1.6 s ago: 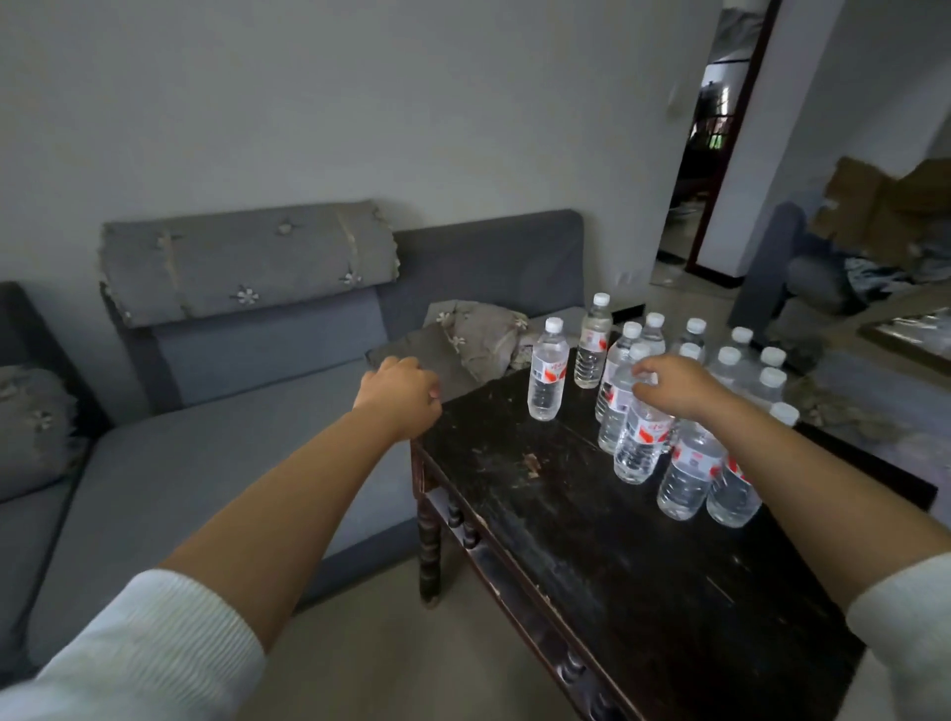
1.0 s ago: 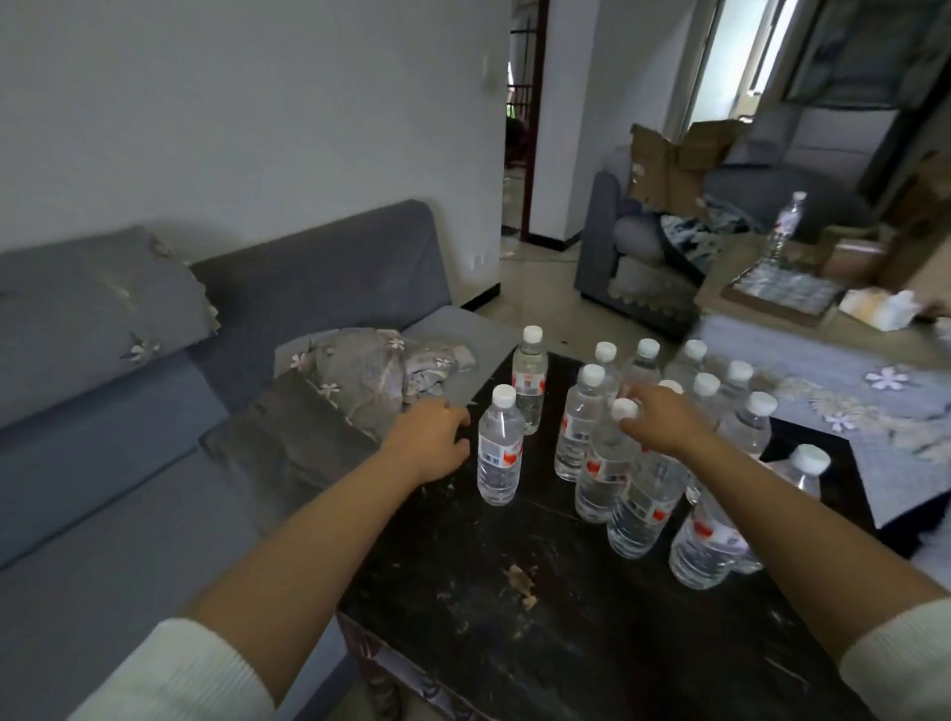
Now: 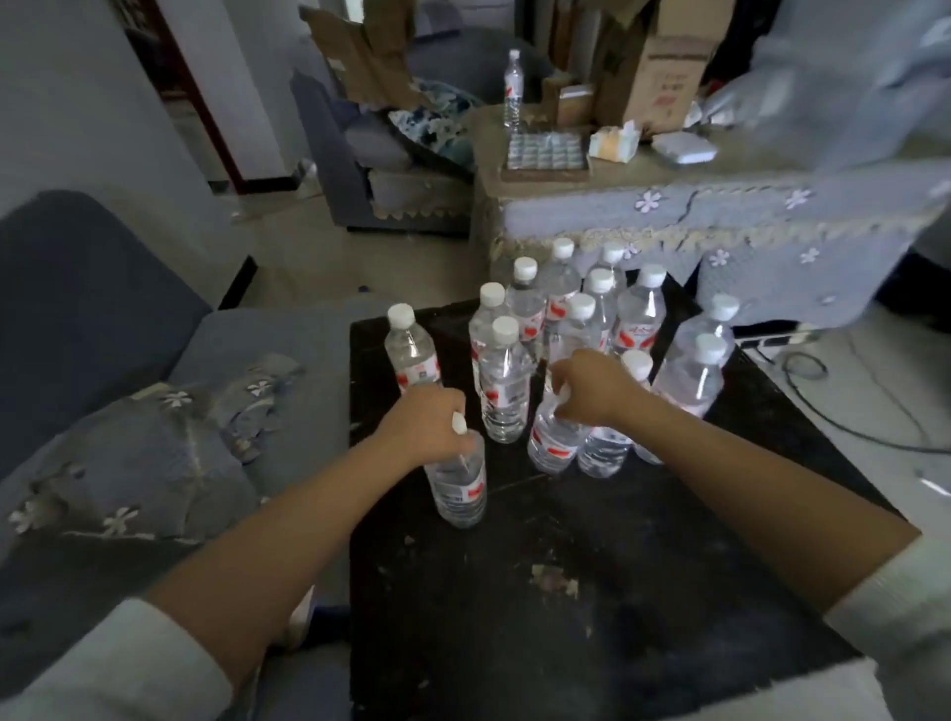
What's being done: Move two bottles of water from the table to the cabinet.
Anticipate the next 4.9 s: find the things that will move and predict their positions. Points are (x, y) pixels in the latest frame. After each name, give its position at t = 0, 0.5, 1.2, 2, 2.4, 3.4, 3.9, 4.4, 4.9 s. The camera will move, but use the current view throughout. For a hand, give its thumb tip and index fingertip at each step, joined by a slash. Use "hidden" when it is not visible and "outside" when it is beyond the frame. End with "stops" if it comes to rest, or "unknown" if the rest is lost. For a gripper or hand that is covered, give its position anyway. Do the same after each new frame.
clear water bottle with red label: (456, 476) (615, 535) outside outside hidden hidden hidden hidden hidden
clear water bottle with red label: (559, 428) (764, 619) outside hidden hidden hidden hidden hidden hidden
left hand: (478, 435)/(457, 431) (680, 522)/(672, 492) outside unknown
right hand: (556, 402)/(552, 383) (800, 576)/(795, 543) unknown

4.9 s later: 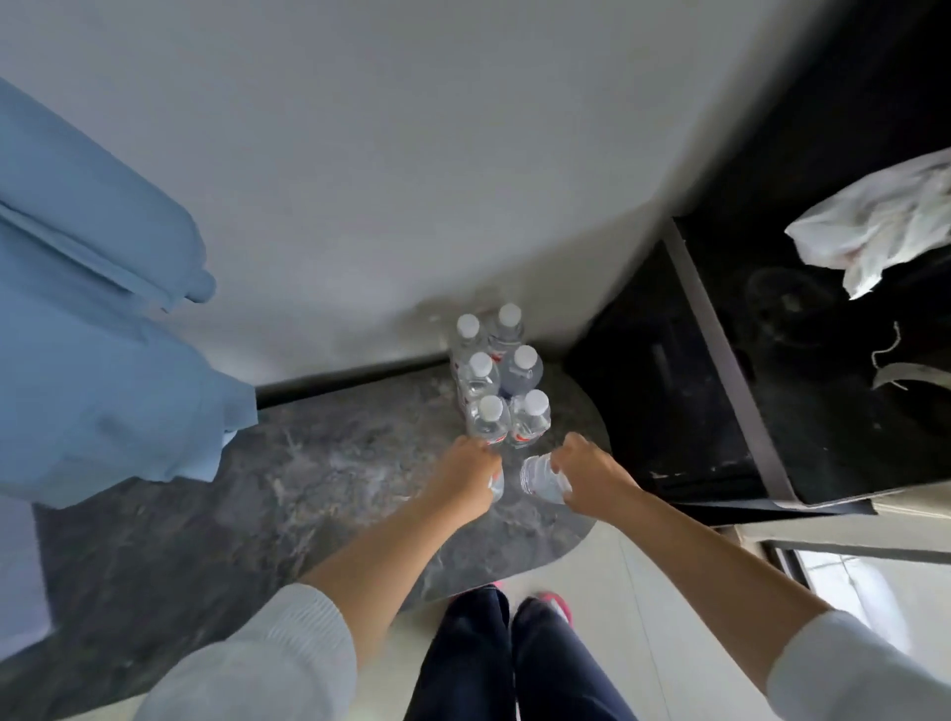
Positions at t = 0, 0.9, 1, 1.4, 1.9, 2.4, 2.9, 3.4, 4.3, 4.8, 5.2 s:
clear water bottle with red label: (489, 480) (506, 464) (506, 464) (511, 463) (498, 457) stops
clear water bottle with red label: (544, 477) (534, 456) (533, 458) (535, 456) stops
left hand: (481, 475)/(493, 465) (498, 459)/(507, 448) (498, 457)/(507, 447) (502, 454)/(511, 441) (468, 475)/(457, 448) outside/(100, 710) unknown
right hand: (568, 482)/(554, 462) (552, 448)/(535, 439) (551, 448)/(532, 439) (547, 448)/(532, 442) (537, 452)/(524, 425) (294, 505)/(285, 494) outside unknown

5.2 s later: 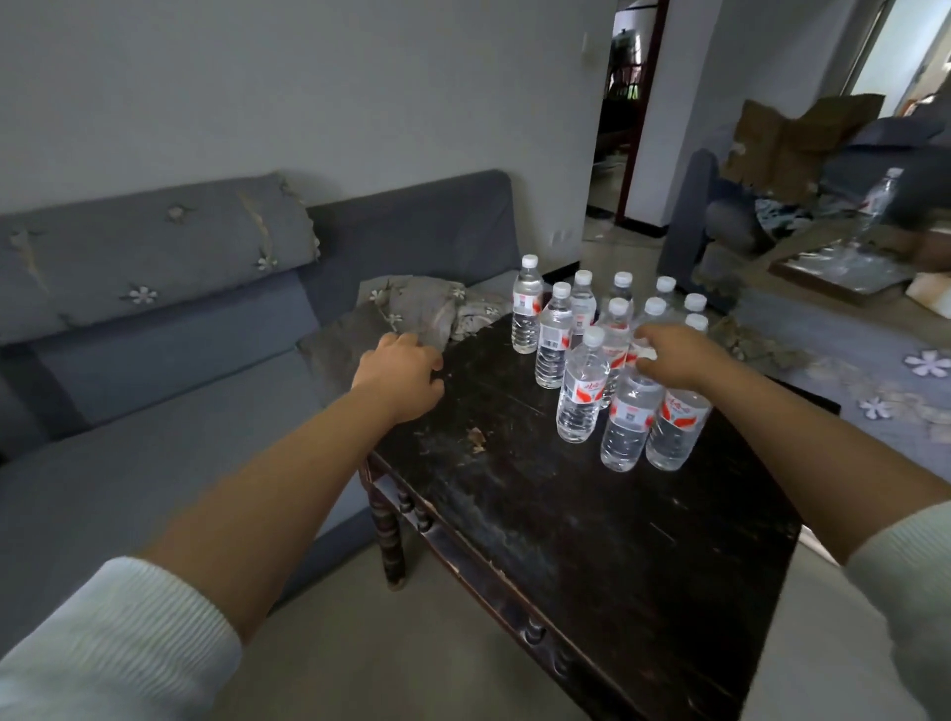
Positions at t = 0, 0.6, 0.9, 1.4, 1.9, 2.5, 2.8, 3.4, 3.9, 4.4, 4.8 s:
clear water bottle with red label: (581, 387) (581, 387) (581, 394) (582, 396) (572, 400) outside outside hidden hidden hidden hidden
clear water bottle with red label: (630, 416) (624, 423) (630, 421) (628, 422) (614, 457) outside hidden hidden hidden hidden hidden
left hand: (440, 374)/(436, 356) (553, 329)/(560, 321) (605, 348)/(604, 340) (608, 355)/(603, 351) (597, 377)/(595, 366) outside unknown
right hand: (636, 362)/(635, 330) (620, 363)/(643, 362) (629, 355)/(655, 361) (634, 359)/(657, 367) (615, 419)/(639, 424) outside unknown

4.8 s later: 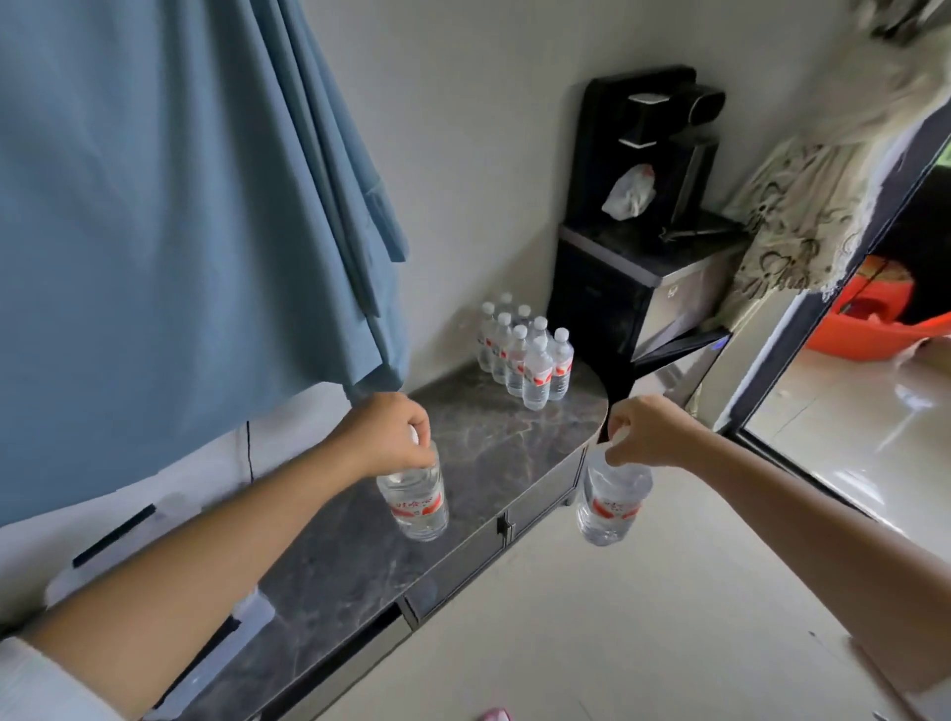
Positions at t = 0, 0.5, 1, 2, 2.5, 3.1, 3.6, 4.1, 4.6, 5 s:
clear water bottle with red label: (413, 488) (519, 368) (580, 344) (554, 361) (556, 359) (561, 358) (561, 356) hidden hidden hidden
clear water bottle with red label: (612, 492) (623, 373) (631, 335) (572, 357) (569, 355) (574, 352) (583, 346) hidden hidden hidden
left hand: (426, 448)/(426, 450) (529, 345)/(529, 346) (574, 342)/(569, 345) (554, 366)/(556, 370) (556, 363)/(557, 367) (564, 364)/(553, 362) (525, 373)/(508, 378) (500, 533)/(472, 558) unknown
right hand: (604, 455)/(607, 444) (627, 356)/(622, 352) (632, 336)/(623, 337) (583, 362)/(574, 362) (576, 360)/(567, 359) (575, 361)/(567, 357) (550, 350)/(540, 353) (465, 418)/(459, 437) outside unknown

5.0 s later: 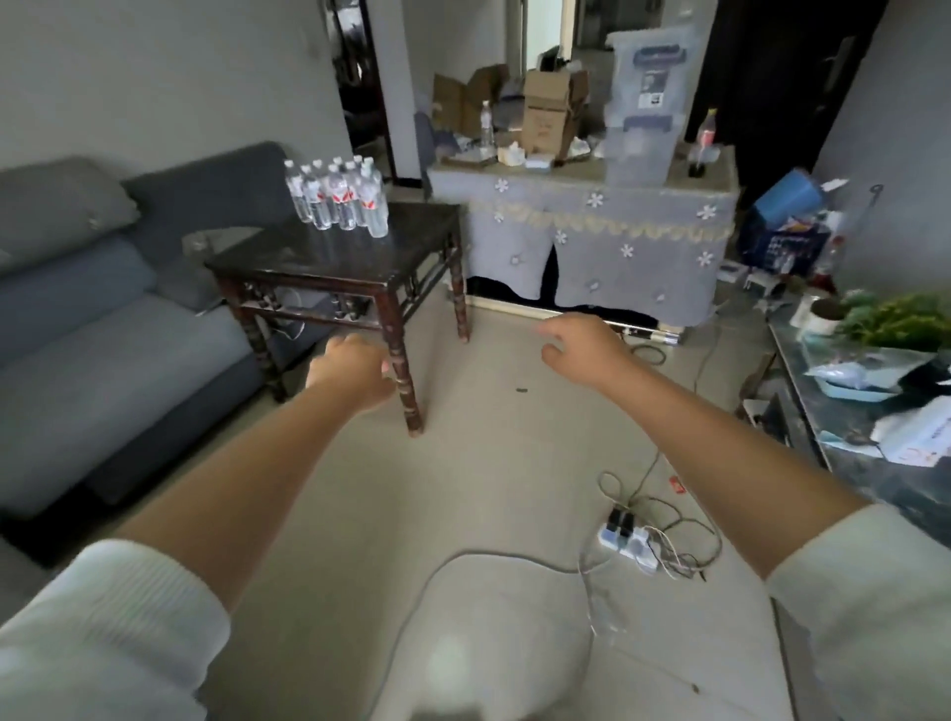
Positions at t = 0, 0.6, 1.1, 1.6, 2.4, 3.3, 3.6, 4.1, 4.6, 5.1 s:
clear water bottle with red label: hidden (336, 200) (336, 200) (336, 200) (336, 200) (335, 202) (328, 200) (328, 216) (352, 259) (415, 306)
clear water bottle with red label: (374, 205) (374, 205) (374, 205) (374, 205) (373, 211) (385, 229) (377, 230) (339, 278) (347, 331) (418, 389)
left hand: (388, 379)/(385, 365) (236, 273)/(225, 275) (179, 194)/(176, 201) (217, 168)/(217, 171) (253, 149)/(255, 153) (332, 175)/(335, 173) (321, 181)/(323, 178) (318, 191)/(324, 188) (338, 232)/(342, 223) (404, 276)/(410, 263)
right hand: (548, 347)/(542, 332) (367, 255)/(364, 251) (287, 186)/(287, 187) (305, 164)/(309, 171) (334, 161)/(341, 163) (350, 179)/(360, 176) (338, 186)/(348, 183) (307, 207)/(322, 211) (318, 249)/(334, 252) (390, 292)/(407, 303)

